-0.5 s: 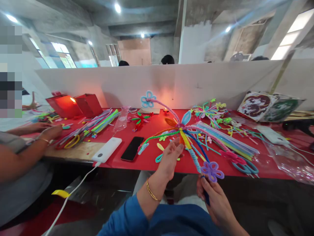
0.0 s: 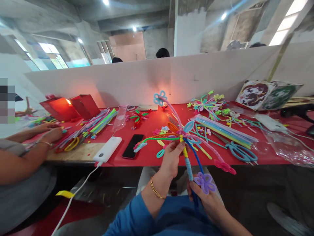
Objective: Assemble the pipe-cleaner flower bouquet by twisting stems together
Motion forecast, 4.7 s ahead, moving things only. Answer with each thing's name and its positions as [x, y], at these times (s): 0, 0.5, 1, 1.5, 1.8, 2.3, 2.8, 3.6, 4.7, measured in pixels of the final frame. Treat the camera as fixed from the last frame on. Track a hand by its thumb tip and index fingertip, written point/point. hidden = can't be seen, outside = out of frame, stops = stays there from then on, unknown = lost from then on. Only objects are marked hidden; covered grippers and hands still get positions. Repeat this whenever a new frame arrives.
multicolored pipe-cleaner flower bouquet: [184, 144] [179, 149] [181, 148] [183, 145] [176, 145] [180, 155] [201, 152] [197, 143] [214, 140]
left hand: [184, 142]/[185, 143] [181, 142]/[178, 140] [182, 144]/[182, 143] [187, 161]/[191, 161] [180, 158]/[182, 163] [184, 165]/[184, 178] [197, 167]/[199, 174] [194, 158]/[195, 156] [180, 157]/[177, 150]
right hand: [190, 179]/[190, 186] [184, 189]/[186, 196] [183, 191]/[185, 200] [185, 184]/[182, 187] [196, 194]/[191, 193] [230, 150]/[216, 138] unknown

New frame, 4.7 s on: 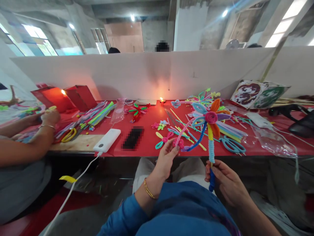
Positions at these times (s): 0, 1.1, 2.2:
multicolored pipe-cleaner flower bouquet: [210, 130] [217, 131] [218, 131]
left hand: [179, 145]/[176, 140] [173, 147]/[174, 143] [168, 142]/[172, 142]
right hand: [212, 166]/[209, 163] [223, 169]/[221, 165] [225, 168]/[224, 165]

